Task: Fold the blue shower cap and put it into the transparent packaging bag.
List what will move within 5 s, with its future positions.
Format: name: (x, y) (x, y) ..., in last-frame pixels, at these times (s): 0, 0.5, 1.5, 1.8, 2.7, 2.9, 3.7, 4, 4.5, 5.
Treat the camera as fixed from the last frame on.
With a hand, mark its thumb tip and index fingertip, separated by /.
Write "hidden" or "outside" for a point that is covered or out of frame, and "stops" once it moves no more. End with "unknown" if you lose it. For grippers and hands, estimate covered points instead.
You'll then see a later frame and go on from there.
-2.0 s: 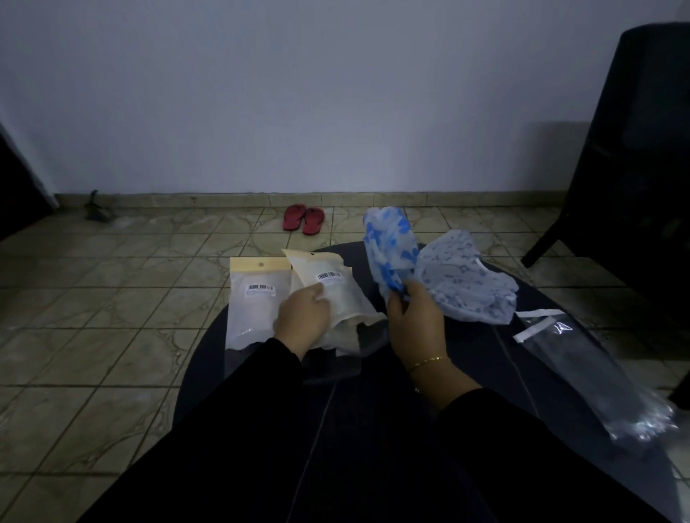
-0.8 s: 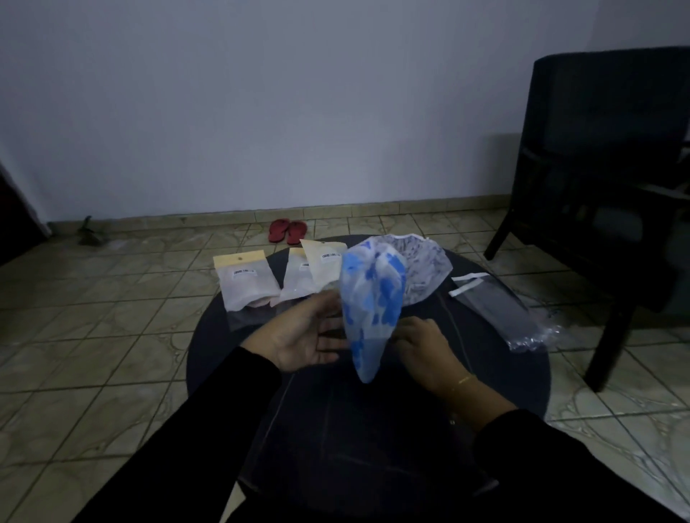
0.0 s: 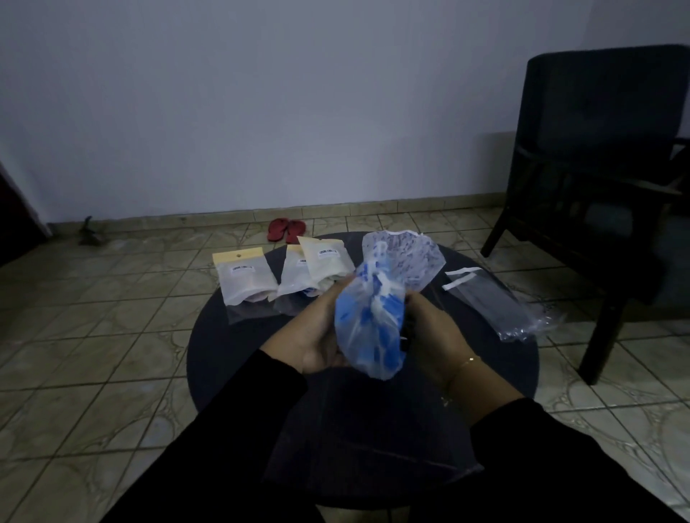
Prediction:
blue floral shower cap: (371, 320) (377, 340) (375, 365) (370, 375) (368, 408) (372, 418) (382, 412) (381, 409) (368, 412) (374, 402)
left hand: (358, 277)/(384, 301) (367, 299)/(379, 312) (316, 331)/(325, 323) (316, 321)/(319, 336) (302, 328)/(290, 338) (341, 344)/(356, 325) (356, 349)/(353, 333) (360, 367)/(349, 331) (314, 322)/(293, 354) (305, 334)/(280, 356)
right hand: (391, 300)/(377, 300) (372, 323)/(376, 330) (418, 283)/(434, 326) (419, 312)/(433, 340) (381, 365)/(378, 338) (376, 358)/(367, 328) (389, 347)/(403, 339) (391, 364)/(386, 340) (383, 348)/(387, 332) (379, 361)/(381, 331)

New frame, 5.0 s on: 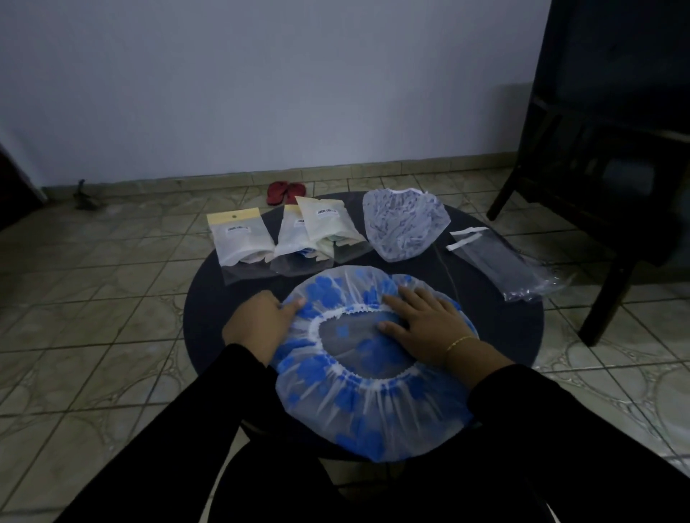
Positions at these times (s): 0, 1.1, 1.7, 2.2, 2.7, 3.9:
blue floral shower cap: (373, 361) (366, 370) (374, 368) (375, 364) (367, 346) (374, 321)
left hand: (302, 294)/(277, 317) (313, 297)/(284, 304) (305, 283)/(298, 273) (358, 315)/(348, 280) (342, 360)/(319, 302) (284, 392)/(289, 358)
right hand: (379, 321)/(381, 292) (390, 293)/(405, 301) (383, 302)/(382, 279) (392, 321)/(396, 293) (394, 333)/(406, 293) (461, 321)/(461, 331)

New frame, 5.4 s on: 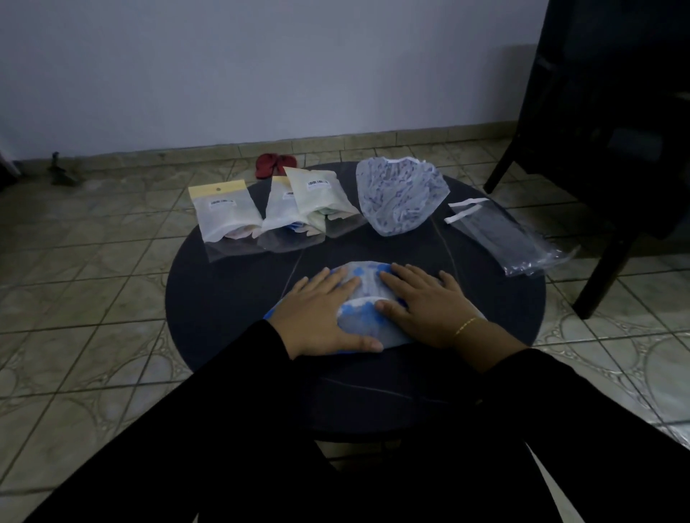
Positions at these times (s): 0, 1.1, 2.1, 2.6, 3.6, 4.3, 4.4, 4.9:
blue floral shower cap: (367, 306) (365, 309) (371, 320) (366, 312) (364, 308) (363, 305) (362, 302) (363, 297)
left hand: (379, 346)/(360, 273) (330, 314)/(328, 280) (384, 364)/(339, 289) (395, 381)/(388, 372) (389, 370)/(378, 353) (404, 376)/(396, 351) (400, 367)/(395, 351) (374, 344)/(360, 353)
right hand: (379, 300)/(379, 269) (422, 300)/(406, 269) (369, 288)/(368, 256) (415, 382)/(405, 374) (406, 358)/(409, 334) (403, 364)/(409, 345) (404, 376)/(408, 344) (406, 334)/(412, 334)

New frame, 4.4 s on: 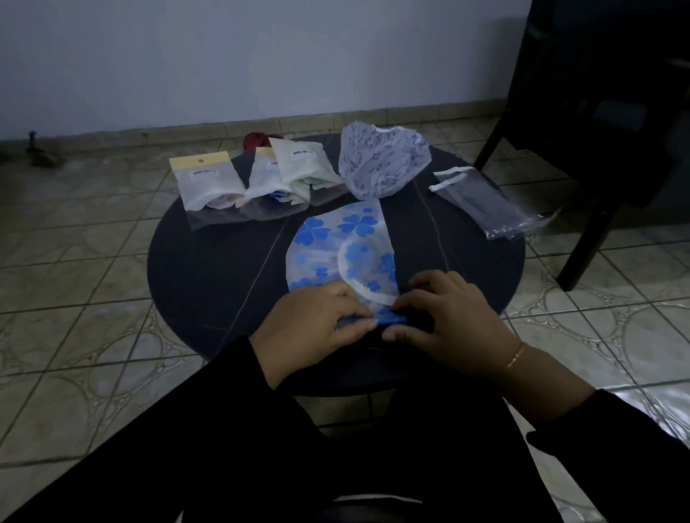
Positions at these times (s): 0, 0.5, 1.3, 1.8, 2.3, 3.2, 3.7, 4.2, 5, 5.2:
blue floral shower cap: (343, 262) (345, 259) (340, 261) (339, 258) (339, 247) (339, 247) (343, 251) (346, 250) (354, 252) (355, 251)
left hand: (378, 321)/(377, 311) (355, 303)/(341, 314) (343, 292)/(321, 283) (363, 313)/(359, 293) (349, 279)/(333, 293) (346, 287)/(342, 278) (334, 276)/(329, 273) (337, 272)/(328, 258) (333, 255)/(329, 265) (334, 251)/(325, 254)
right hand: (382, 330)/(389, 304) (386, 294)/(394, 296) (382, 289)/(403, 278) (380, 300)/(382, 279) (380, 270)/(394, 284) (370, 288)/(377, 262) (374, 269)/(404, 293) (374, 264)/(393, 257) (381, 258)/(395, 280) (380, 251)/(398, 266)

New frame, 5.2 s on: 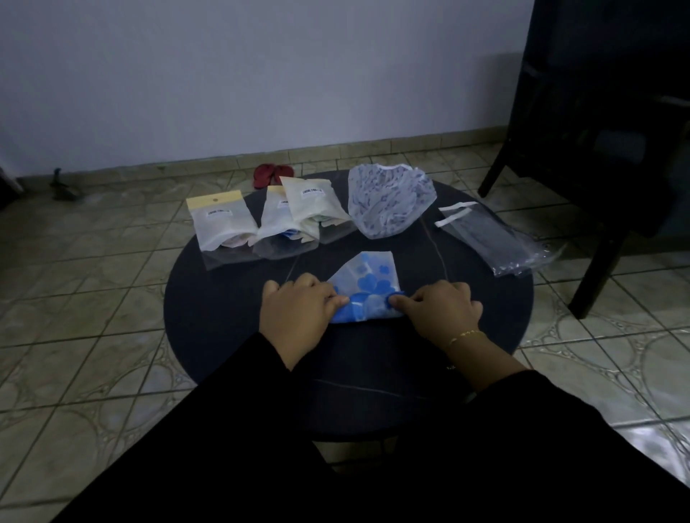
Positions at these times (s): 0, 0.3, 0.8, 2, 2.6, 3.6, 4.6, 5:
blue floral shower cap: (364, 290) (365, 288) (369, 288) (370, 289) (356, 293) (350, 302) (476, 250) (517, 257)
left hand: (344, 291)/(335, 293) (348, 299)/(357, 298) (358, 296)/(345, 293) (364, 282)/(347, 274) (339, 271)/(334, 253) (315, 281)/(296, 265) (472, 273)/(468, 276) (492, 287)/(502, 253)
right hand: (389, 290)/(407, 303) (388, 295)/(393, 289) (393, 304)/(397, 296) (384, 282)/(397, 299) (361, 264)/(373, 248) (367, 283)/(358, 271) (476, 272)/(479, 274) (521, 267)/(528, 272)

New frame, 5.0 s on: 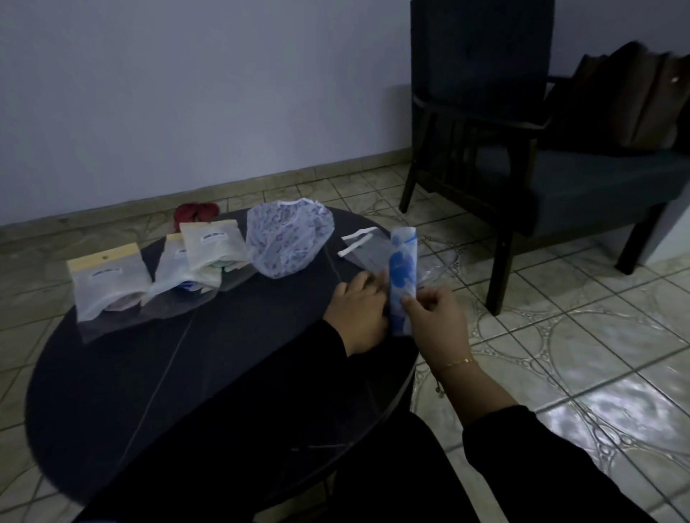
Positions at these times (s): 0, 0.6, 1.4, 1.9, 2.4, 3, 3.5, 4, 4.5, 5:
blue floral shower cap: (402, 280) (390, 290) (326, 301) (323, 288) (284, 334) (275, 366) (238, 375) (250, 361) (258, 355) (253, 360)
transparent bag with white strip: (384, 262) (346, 294) (286, 348) (187, 398) (175, 394) (172, 392) (170, 392) (194, 372) (192, 376) (177, 377)
transparent bag with white strip: (388, 253) (342, 289) (287, 340) (288, 325) stops
left hand: (388, 312)/(395, 277) (381, 337)/(373, 337) (334, 361)/(320, 316) (245, 364)/(256, 324) (262, 379)/(230, 315) (262, 393)/(229, 314) (251, 383)/(229, 322) (237, 384)/(230, 349) (239, 380)/(229, 348) (223, 374)/(206, 383)
right hand: (407, 290)/(414, 294) (398, 294)/(405, 299) (340, 301)/(347, 302) (336, 290)/(340, 290) (302, 326)/(307, 335) (288, 347)/(295, 353) (239, 354)/(237, 359) (272, 352)/(261, 337) (286, 353)/(273, 334) (277, 351)/(268, 339)

